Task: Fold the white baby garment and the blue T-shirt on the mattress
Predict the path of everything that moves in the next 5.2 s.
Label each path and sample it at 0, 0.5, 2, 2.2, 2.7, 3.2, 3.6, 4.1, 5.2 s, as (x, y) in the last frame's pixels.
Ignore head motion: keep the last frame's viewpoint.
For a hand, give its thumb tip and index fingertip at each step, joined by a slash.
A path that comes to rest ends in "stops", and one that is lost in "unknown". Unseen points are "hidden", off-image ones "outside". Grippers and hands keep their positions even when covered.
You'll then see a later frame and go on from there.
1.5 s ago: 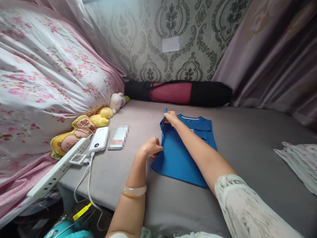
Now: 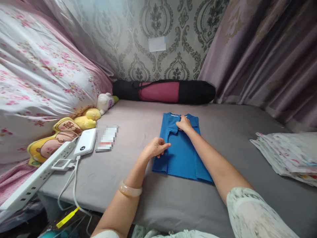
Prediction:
left hand: (171, 145)/(166, 150) (166, 157)/(167, 141) (148, 132)/(150, 131) (148, 132)/(150, 131) (147, 132)/(149, 131) (148, 132)/(149, 132) (150, 133)/(152, 133) (164, 141)/(168, 138) (165, 142)/(168, 140)
right hand: (178, 124)/(177, 120) (160, 124)/(162, 120) (157, 130)/(162, 124) (154, 135)/(159, 128) (151, 145)/(155, 135) (145, 172)/(147, 155) (171, 127)/(168, 127) (178, 120)/(181, 120) (168, 124)/(165, 123)

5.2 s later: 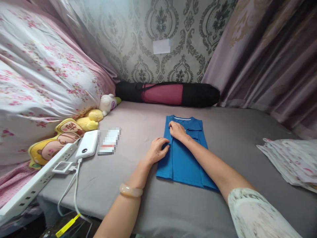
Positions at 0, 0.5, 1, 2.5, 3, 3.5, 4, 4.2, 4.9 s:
left hand: (169, 146)/(172, 144) (169, 145)/(172, 143) (169, 147)/(173, 145) (172, 163)/(173, 165) (178, 156)/(174, 148) (181, 162)/(175, 148) (174, 151)/(173, 143) (180, 151)/(177, 141) (178, 145)/(176, 136)
right hand: (172, 127)/(168, 126) (165, 122)/(168, 117) (163, 123)/(167, 118) (179, 135)/(173, 135) (169, 126)/(170, 121) unknown

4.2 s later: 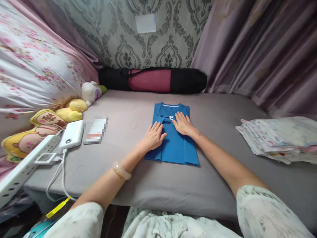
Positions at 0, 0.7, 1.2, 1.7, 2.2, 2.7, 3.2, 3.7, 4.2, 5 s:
blue T-shirt: (172, 132) (172, 133) (172, 133) (172, 133) (172, 132) (172, 132) (172, 127) stops
left hand: (166, 135)/(164, 127) (166, 130)/(164, 123) (165, 145)/(161, 134) (169, 165)/(165, 147) (163, 160)/(161, 160) (152, 157)/(160, 153) (152, 144)/(153, 142) (154, 137)/(153, 138) (154, 136)/(153, 132) (154, 134)/(153, 129)
right hand: (173, 121)/(175, 115) (167, 128)/(165, 120) (176, 138)/(174, 126) (176, 157)/(177, 143) (173, 167)/(168, 155) (195, 160)/(183, 150) (192, 148)/(187, 145) (193, 142)/(192, 143) (195, 143)/(189, 138) (195, 142)/(190, 140)

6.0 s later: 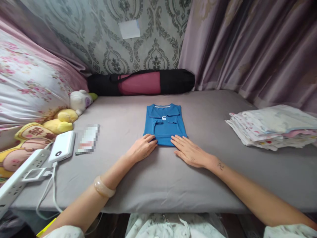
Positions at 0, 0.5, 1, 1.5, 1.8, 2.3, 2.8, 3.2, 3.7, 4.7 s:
blue T-shirt: (164, 126) (164, 123) (164, 124) (165, 131) (165, 129) (165, 123) (165, 119) stops
left hand: (157, 146)/(158, 143) (157, 140)/(156, 141) (147, 141)/(153, 137) (141, 149)/(153, 146) (144, 142)/(149, 140) (149, 116)/(150, 118) (150, 111)/(150, 112) (150, 111)/(149, 112) (149, 111)/(147, 114) (162, 116)/(160, 112)
right hand: (175, 153)/(169, 141) (179, 144)/(173, 137) (187, 141)/(174, 136) (193, 149)/(177, 145) (187, 144)/(178, 142) (180, 114)/(180, 116) (178, 108)/(180, 110) (178, 110)/(181, 112) (179, 109)/(181, 112) (164, 117)/(162, 112)

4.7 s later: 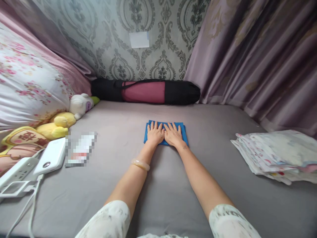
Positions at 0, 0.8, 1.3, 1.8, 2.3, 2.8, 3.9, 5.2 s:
left hand: (164, 129)/(162, 124) (160, 128)/(154, 123) (162, 128)/(157, 122) (165, 128)/(161, 122) (166, 130)/(162, 125) (149, 122)/(150, 120) (139, 124)/(141, 119) (152, 125)/(155, 122)
right hand: (166, 131)/(164, 125) (175, 128)/(180, 124) (172, 128)/(176, 123) (170, 128)/(173, 122) (169, 130)/(171, 124) (160, 129)/(164, 124) (144, 127)/(148, 121) (164, 127)/(169, 123)

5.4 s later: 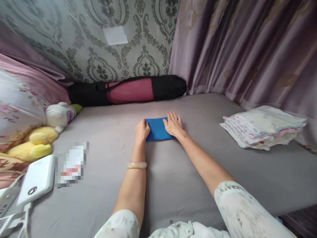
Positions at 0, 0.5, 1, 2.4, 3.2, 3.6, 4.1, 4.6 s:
blue T-shirt: (162, 129) (160, 129) (161, 129) (162, 107) (161, 126) stops
left hand: (147, 123)/(148, 120) (145, 122)/(142, 122) (145, 122)/(143, 124) (144, 108)/(142, 104) (143, 137)/(143, 133) (156, 121)/(155, 117) (160, 126)/(156, 120) (159, 123)/(152, 117)
right hand: (164, 120)/(168, 114) (173, 118)/(174, 117) (174, 119)/(174, 116) (181, 105)/(178, 102) (174, 126)/(178, 129) (164, 119)/(162, 113) (162, 127)/(159, 121) (165, 122)/(166, 116)

